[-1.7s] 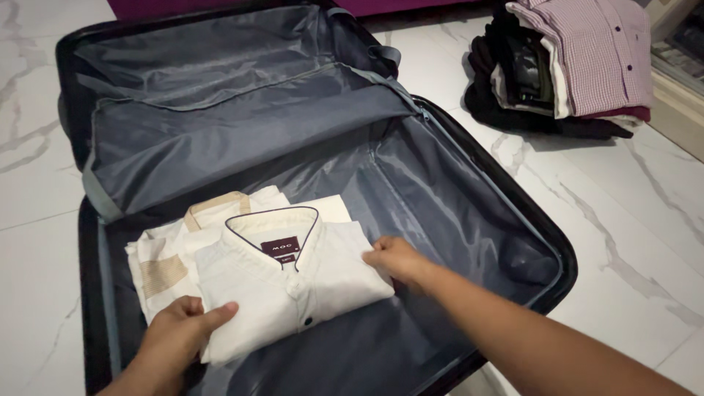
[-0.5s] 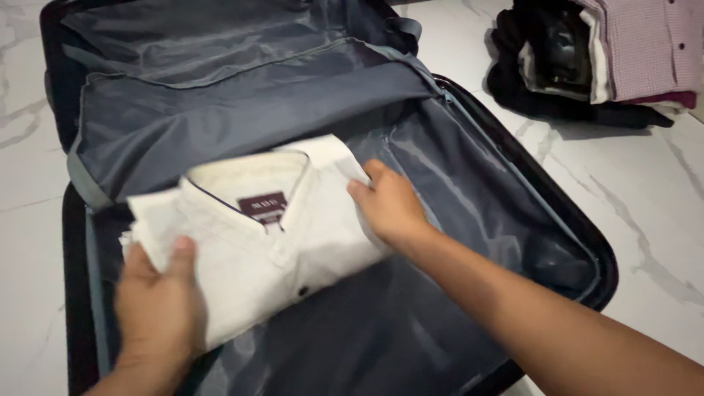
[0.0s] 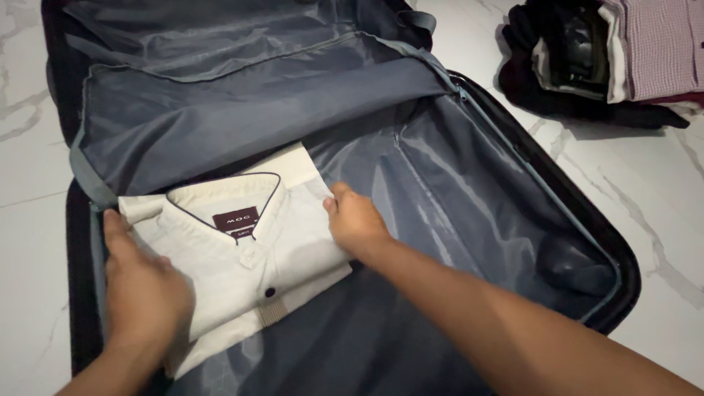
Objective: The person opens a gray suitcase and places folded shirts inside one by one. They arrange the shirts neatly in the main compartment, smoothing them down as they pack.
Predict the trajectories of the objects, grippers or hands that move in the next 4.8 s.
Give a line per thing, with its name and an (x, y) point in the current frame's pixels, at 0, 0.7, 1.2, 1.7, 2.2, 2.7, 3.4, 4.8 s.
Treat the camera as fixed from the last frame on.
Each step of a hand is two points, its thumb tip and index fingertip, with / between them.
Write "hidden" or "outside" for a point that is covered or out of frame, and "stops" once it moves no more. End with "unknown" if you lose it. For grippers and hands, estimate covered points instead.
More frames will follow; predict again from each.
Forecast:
white shirt with dark-piped collar: (248, 259) (254, 266) (257, 261) (267, 270) stops
pink checked shirt: (668, 44) (668, 44) (668, 44) (668, 44) (668, 44) (668, 44) (668, 44) (669, 61)
left hand: (163, 259)/(99, 216) (188, 279)/(138, 225) (258, 244)/(226, 205) (369, 158)/(336, 103) (610, 83)/(592, 23) (635, 148)/(639, 98) (675, 119)/(669, 93) (651, 70)/(626, 66)
right hand: (326, 200)/(333, 195) (304, 221)/(326, 196) (256, 247)/(260, 202) (376, 149)/(368, 95) (652, 139)/(635, 63) (681, 151)/(672, 101) outside/(702, 91) outside/(694, 111)

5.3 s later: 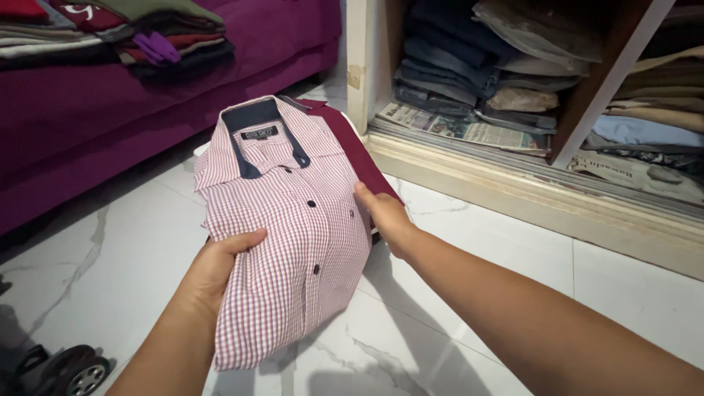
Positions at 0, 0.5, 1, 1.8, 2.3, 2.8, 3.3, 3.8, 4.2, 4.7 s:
pink checked shirt: (292, 220) (249, 231) (32, 298) hidden outside outside outside outside outside hidden
left hand: (261, 236)/(267, 234) (191, 228)/(223, 237) outside unknown
right hand: (360, 184)/(361, 205) (314, 168)/(295, 183) (116, 156)/(107, 181) outside outside outside outside outside outside outside

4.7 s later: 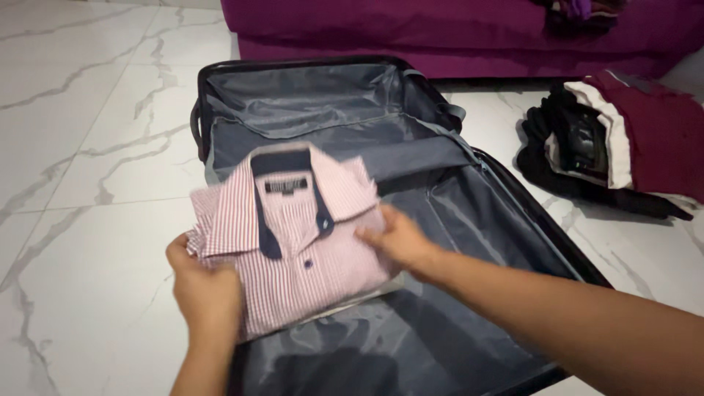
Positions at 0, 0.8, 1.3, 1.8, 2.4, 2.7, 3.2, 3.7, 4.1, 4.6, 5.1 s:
pink checked shirt: (297, 251) (313, 259) (309, 263) (304, 265) (303, 258) stops
left hand: (227, 261)/(193, 230) (243, 266)/(211, 219) (266, 250)/(261, 198) (295, 238)/(286, 216) (293, 241)/(281, 213) (299, 288)/(294, 234) (275, 312)/(306, 245) (288, 316)/(302, 247) (425, 245)/(405, 183) (592, 211)/(580, 170) (620, 216)/(617, 182)
right hand: (357, 231)/(356, 215) (384, 240)/(378, 236) (348, 236)/(361, 197) (302, 245)/(304, 218) (334, 317)/(282, 277) (336, 307)/(300, 258) (335, 291)/(303, 266) (374, 289)/(342, 249) (513, 237)/(461, 188) (620, 210)/(606, 163) (651, 198)/(653, 164)

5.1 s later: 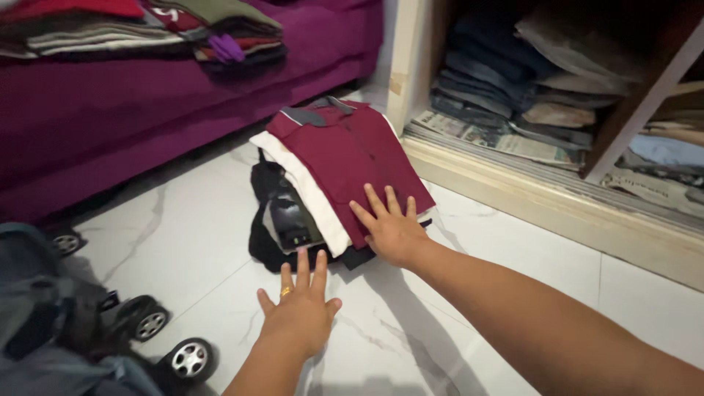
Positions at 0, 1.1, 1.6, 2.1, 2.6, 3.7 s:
maroon shirt with gray collar: (354, 163) (339, 187) (349, 207) (345, 217) (299, 211) outside
left hand: (338, 301)/(322, 253) (319, 216)/(317, 211) (315, 222)/(322, 222) (298, 188)/(286, 182) (223, 178)/(226, 147) unknown
right hand: (368, 242)/(351, 205) (354, 226)/(351, 225) (395, 184)/(389, 191) (390, 184)/(392, 182) (364, 155)/(373, 130) outside

